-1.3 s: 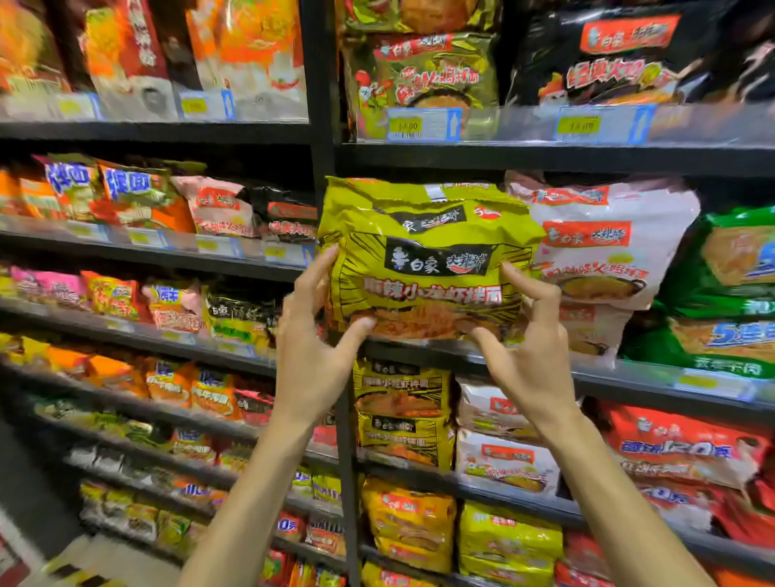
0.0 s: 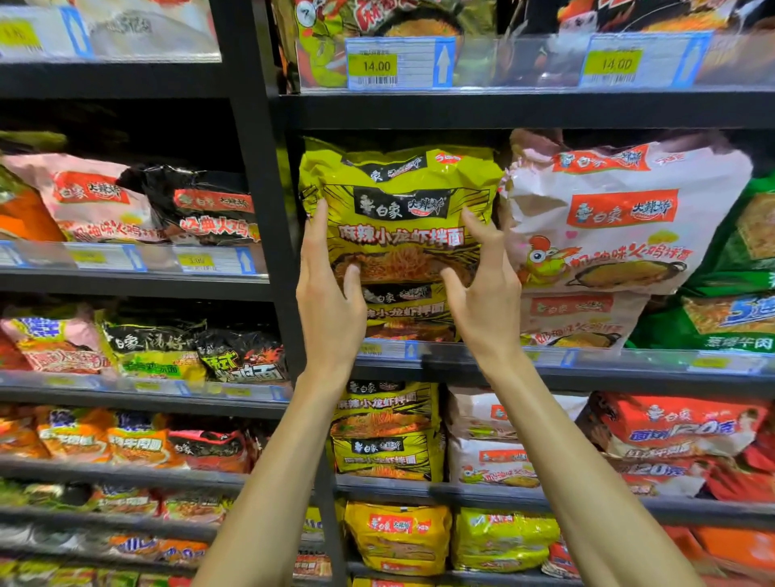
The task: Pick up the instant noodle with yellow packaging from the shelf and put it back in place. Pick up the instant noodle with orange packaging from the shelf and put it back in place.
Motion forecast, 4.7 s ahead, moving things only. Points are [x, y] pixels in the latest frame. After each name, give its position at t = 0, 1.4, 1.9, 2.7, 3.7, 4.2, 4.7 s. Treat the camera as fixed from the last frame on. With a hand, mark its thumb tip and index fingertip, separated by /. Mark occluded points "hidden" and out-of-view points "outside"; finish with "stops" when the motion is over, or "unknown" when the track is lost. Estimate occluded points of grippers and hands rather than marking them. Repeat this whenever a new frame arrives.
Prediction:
left hand: [354, 263]/[316, 201] [360, 289]/[316, 221] [360, 304]/[325, 243] [437, 360]/[423, 311] outside unknown
right hand: [443, 267]/[467, 210] [447, 275]/[469, 227] [448, 281]/[480, 228] [533, 394]/[538, 326] unknown

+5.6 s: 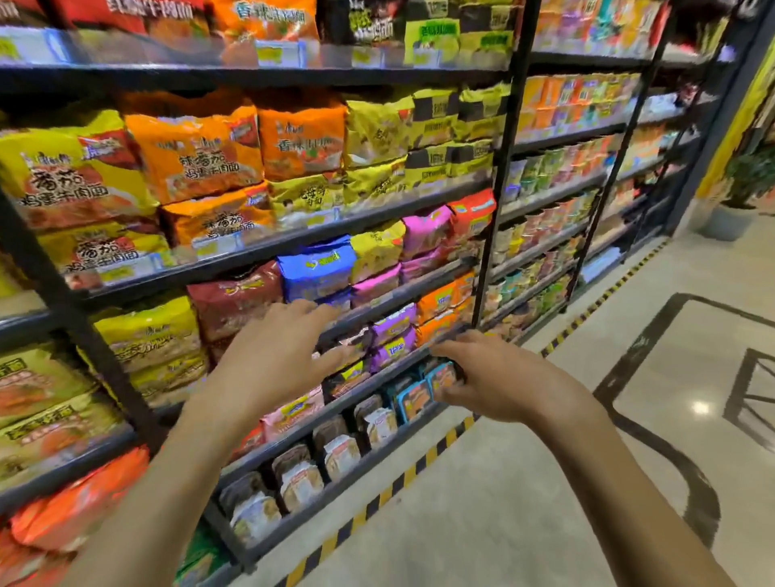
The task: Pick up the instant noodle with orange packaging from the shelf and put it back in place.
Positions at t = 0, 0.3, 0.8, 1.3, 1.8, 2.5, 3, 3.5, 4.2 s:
orange spicy beef noodle pack: [303, 139] [303, 139] [303, 139] [303, 139] [303, 139] [307, 134] [310, 133] [320, 139] [339, 146]
left hand: [353, 345]/[341, 308] [364, 307]/[350, 269] [350, 252]/[336, 228] [316, 221]/[302, 198] [296, 165]/[268, 135] [301, 164]/[260, 122] [306, 169]/[276, 127] [316, 176]/[290, 136] [334, 193]/[309, 147]
right hand: [431, 387]/[427, 343] [438, 338]/[432, 303] [407, 270]/[400, 249] [373, 226]/[365, 206] [341, 158]/[341, 129] [325, 160]/[340, 120] [332, 167]/[343, 125] [346, 178]/[355, 138] [367, 181]/[374, 137]

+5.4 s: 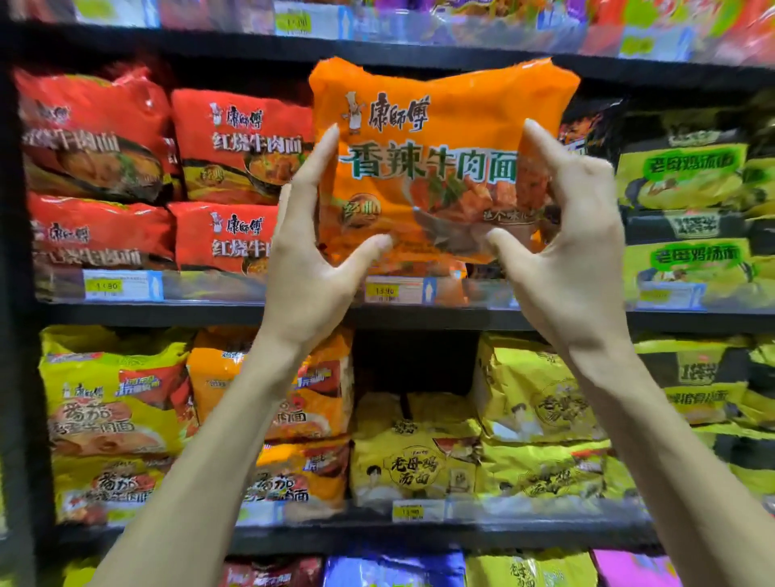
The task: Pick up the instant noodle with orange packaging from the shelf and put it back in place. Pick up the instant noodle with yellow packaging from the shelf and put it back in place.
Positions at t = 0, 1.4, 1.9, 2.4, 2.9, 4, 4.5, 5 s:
orange spicy beef noodle pack: [438, 163] [405, 148] [401, 143] [403, 154] [405, 155] [393, 226] hidden hidden
left hand: [386, 235]/[331, 147] [369, 199]/[335, 132] [370, 189]/[333, 126] [366, 194]/[333, 130] [360, 203]/[335, 144] [360, 464]/[359, 415] outside/[420, 525] outside
right hand: [491, 232]/[541, 128] [445, 199]/[470, 129] [435, 182]/[462, 112] [435, 192]/[465, 130] [440, 200]/[460, 140] [458, 498]/[453, 432] outside/[566, 559] outside

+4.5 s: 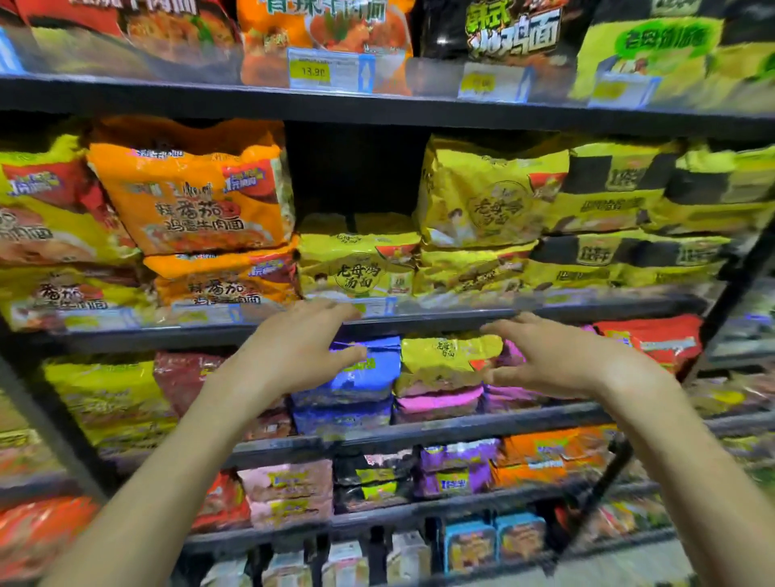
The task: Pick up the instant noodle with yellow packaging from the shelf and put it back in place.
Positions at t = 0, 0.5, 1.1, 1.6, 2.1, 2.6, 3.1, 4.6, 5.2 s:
yellow chicken soup noodle pack: [447, 364] [447, 364] [447, 364] [447, 364] [447, 364] [447, 358] [450, 364] [504, 430] [384, 425]
left hand: [367, 346]/[359, 304] [451, 495]/[428, 441] [476, 572]/[450, 512] [436, 462]/[420, 421] [437, 413]/[406, 366] [422, 400]/[391, 367] [424, 410]/[392, 375] [469, 482]/[437, 435] [337, 483]/[295, 415]
right hand: [479, 374]/[477, 321] [558, 529]/[535, 460] outside/[562, 525] [523, 472]/[518, 423] [476, 401]/[500, 359] [461, 393]/[483, 357] [467, 401]/[491, 367] [534, 450]/[547, 397] [426, 439]/[449, 365]

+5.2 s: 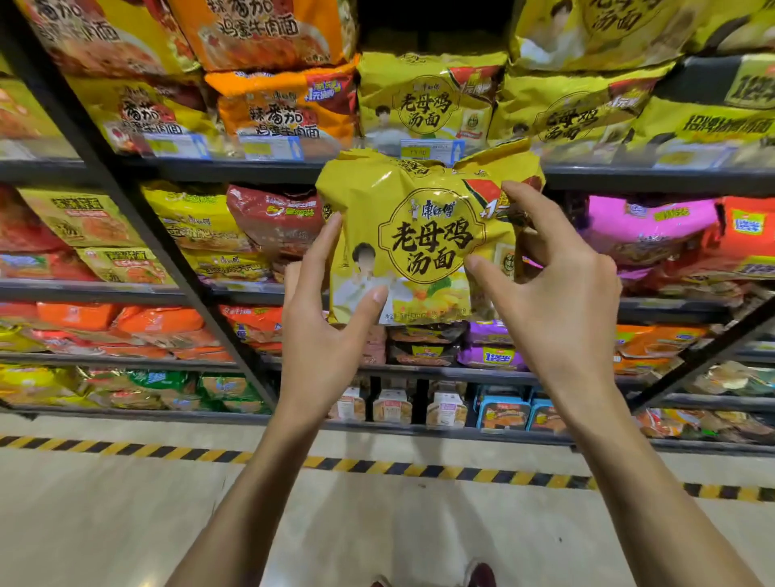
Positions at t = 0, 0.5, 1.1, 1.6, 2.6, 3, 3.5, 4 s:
yellow chicken soup noodle pack: [426, 240] [402, 154] outside outside outside outside stops
left hand: [376, 290]/[339, 220] [341, 214]/[290, 130] [385, 30]/outside [384, 51]/outside [387, 41]/outside [381, 50]/outside [383, 37]/outside [387, 59]/outside
right hand: [467, 256]/[507, 179] [454, 187]/[497, 73] [496, 28]/outside [480, 78]/outside [477, 57]/outside [471, 63]/outside [474, 57]/outside [469, 54]/outside

